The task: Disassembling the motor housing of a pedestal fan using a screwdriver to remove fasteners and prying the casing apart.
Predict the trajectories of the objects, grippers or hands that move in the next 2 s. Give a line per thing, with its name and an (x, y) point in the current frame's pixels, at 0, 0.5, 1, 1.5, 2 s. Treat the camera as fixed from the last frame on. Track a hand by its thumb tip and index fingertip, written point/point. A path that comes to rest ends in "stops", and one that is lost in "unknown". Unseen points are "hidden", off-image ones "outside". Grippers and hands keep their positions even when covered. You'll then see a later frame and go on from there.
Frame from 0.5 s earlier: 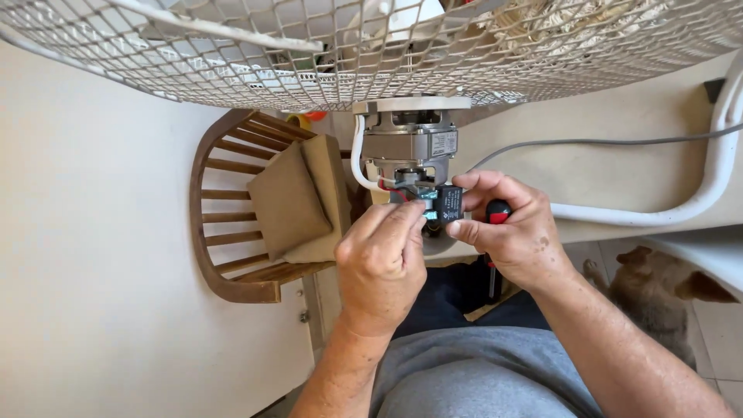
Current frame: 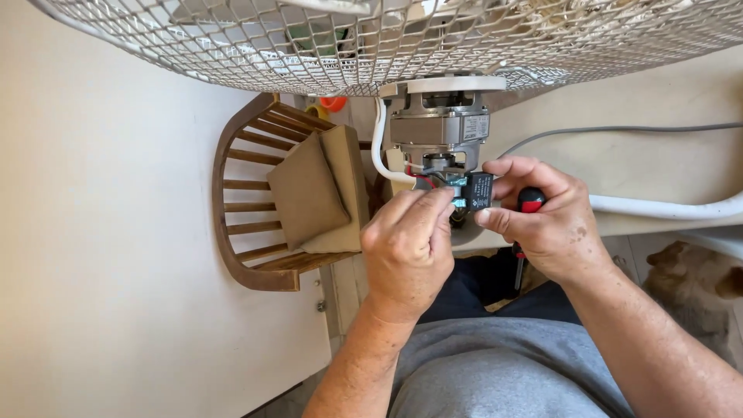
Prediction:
red and black screwdriver: (526, 236) (523, 237) (540, 251) (508, 306) (342, 237)
left hand: (445, 197)/(454, 189) (443, 198)/(451, 190) (444, 200)/(446, 189) (467, 339)/(472, 321) (316, 232)/(306, 241)
right hand: (470, 217)/(487, 171) (471, 219)/(486, 171) (502, 208)/(506, 183) (527, 253)/(532, 254) (350, 237)/(371, 212)

